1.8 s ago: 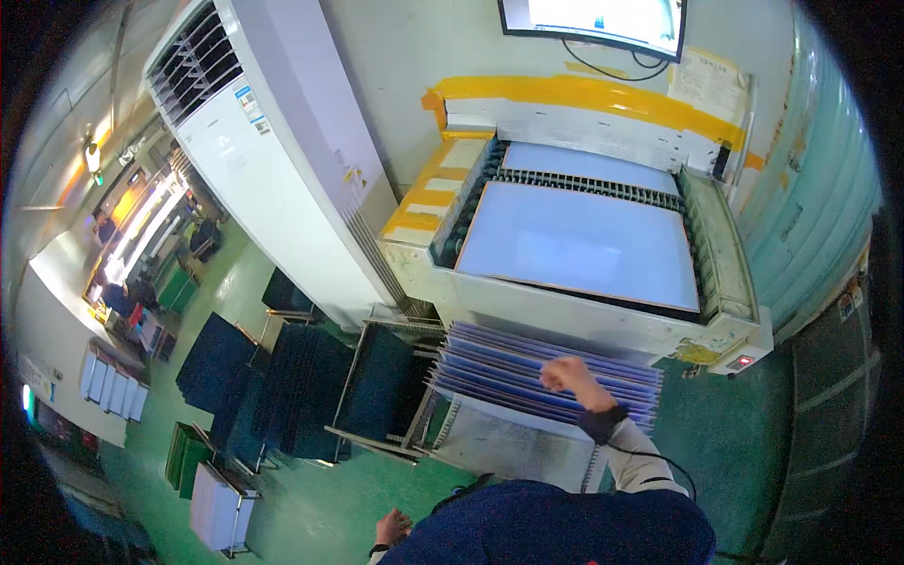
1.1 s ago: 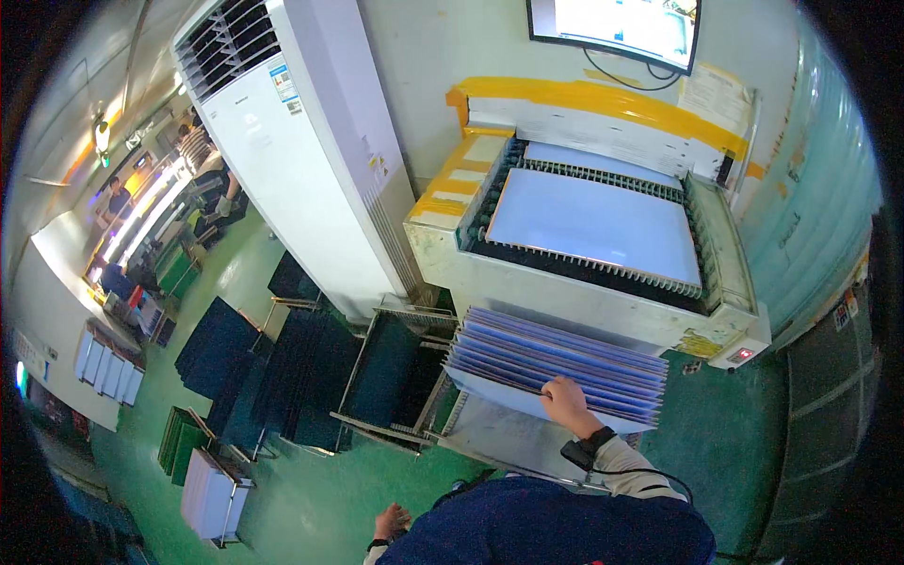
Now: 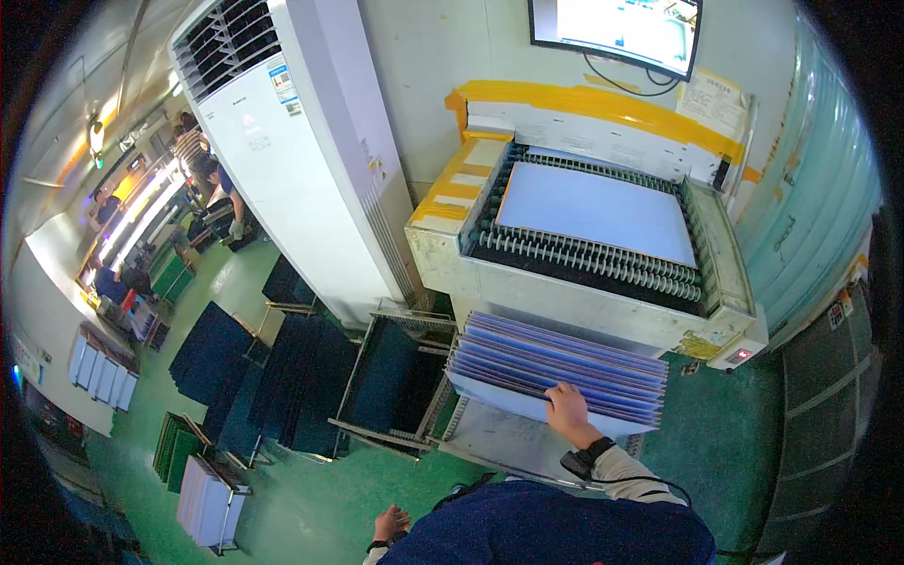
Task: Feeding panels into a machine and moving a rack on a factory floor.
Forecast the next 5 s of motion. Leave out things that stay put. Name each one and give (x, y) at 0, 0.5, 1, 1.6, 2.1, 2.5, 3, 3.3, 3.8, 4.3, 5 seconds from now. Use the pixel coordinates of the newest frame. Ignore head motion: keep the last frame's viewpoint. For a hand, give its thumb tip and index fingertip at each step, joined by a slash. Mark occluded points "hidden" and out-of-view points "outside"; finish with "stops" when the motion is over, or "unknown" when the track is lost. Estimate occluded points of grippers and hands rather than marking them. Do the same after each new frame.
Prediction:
light blue copper-edged panel: (537, 405) (537, 404) (537, 407) (532, 414) (538, 408) (576, 319) (581, 278) (587, 261) (595, 239) (599, 224) (599, 224)
right hand: (550, 403)/(549, 395) (549, 403)/(549, 396) (550, 415)/(546, 405) (548, 418)/(547, 405) (563, 401)/(570, 401) (652, 333)/(646, 331) (625, 323)/(627, 317) (610, 302)/(610, 301) (604, 285)/(596, 290) (605, 288)/(594, 288) (547, 400)/(551, 394)

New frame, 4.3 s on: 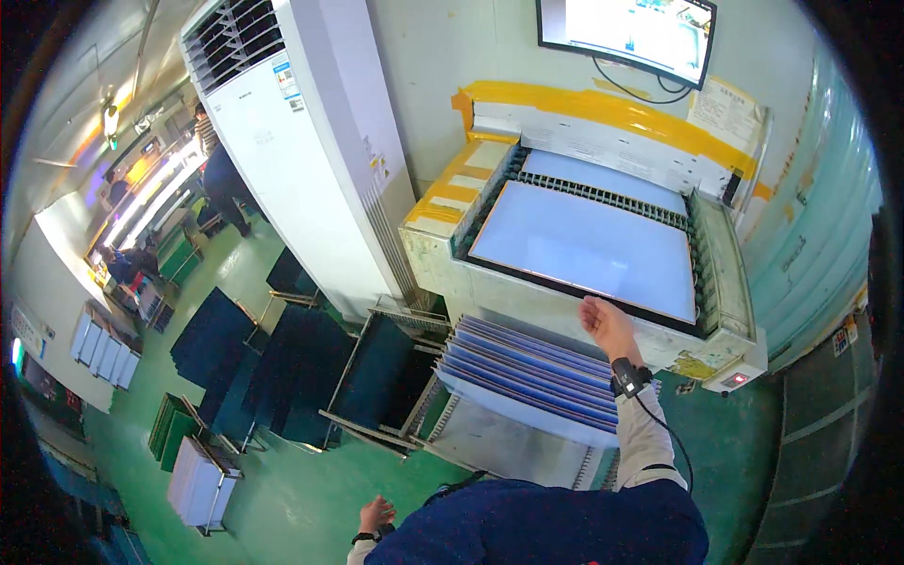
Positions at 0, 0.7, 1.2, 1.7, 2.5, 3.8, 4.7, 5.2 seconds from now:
light blue copper-edged panel: (523, 411) (524, 413) (529, 414) (514, 424) (501, 438) (550, 303) (559, 253) (533, 242)
right hand: (599, 301)/(588, 300) (533, 410)/(537, 404) (544, 411)/(550, 411) (536, 427)/(528, 400) (535, 414)/(543, 415) (624, 346)/(625, 349) (603, 305)/(595, 310) (594, 315)/(585, 319)

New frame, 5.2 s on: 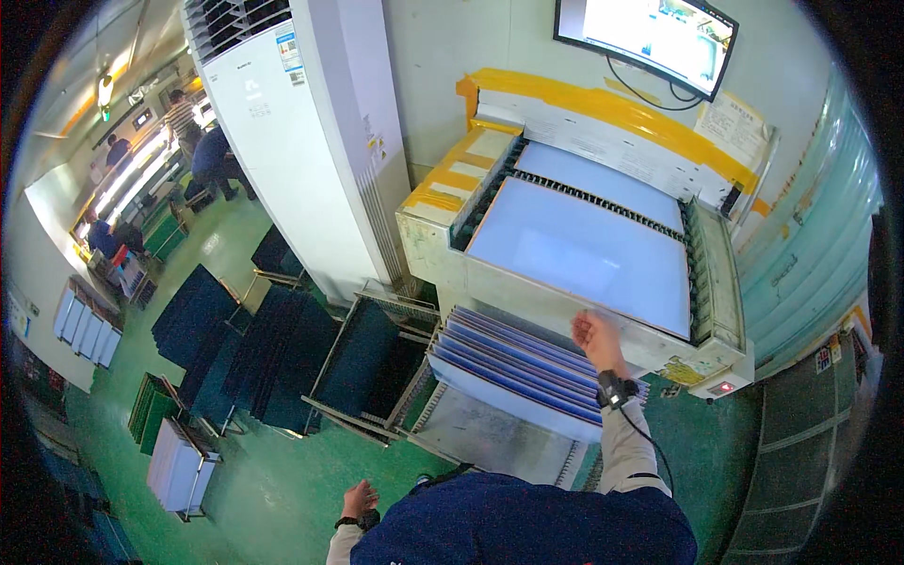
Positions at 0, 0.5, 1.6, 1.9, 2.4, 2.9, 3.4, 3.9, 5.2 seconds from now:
right hand: (590, 315)/(580, 318) (523, 408)/(534, 378) (527, 419)/(528, 407) (530, 411)/(534, 410) stops

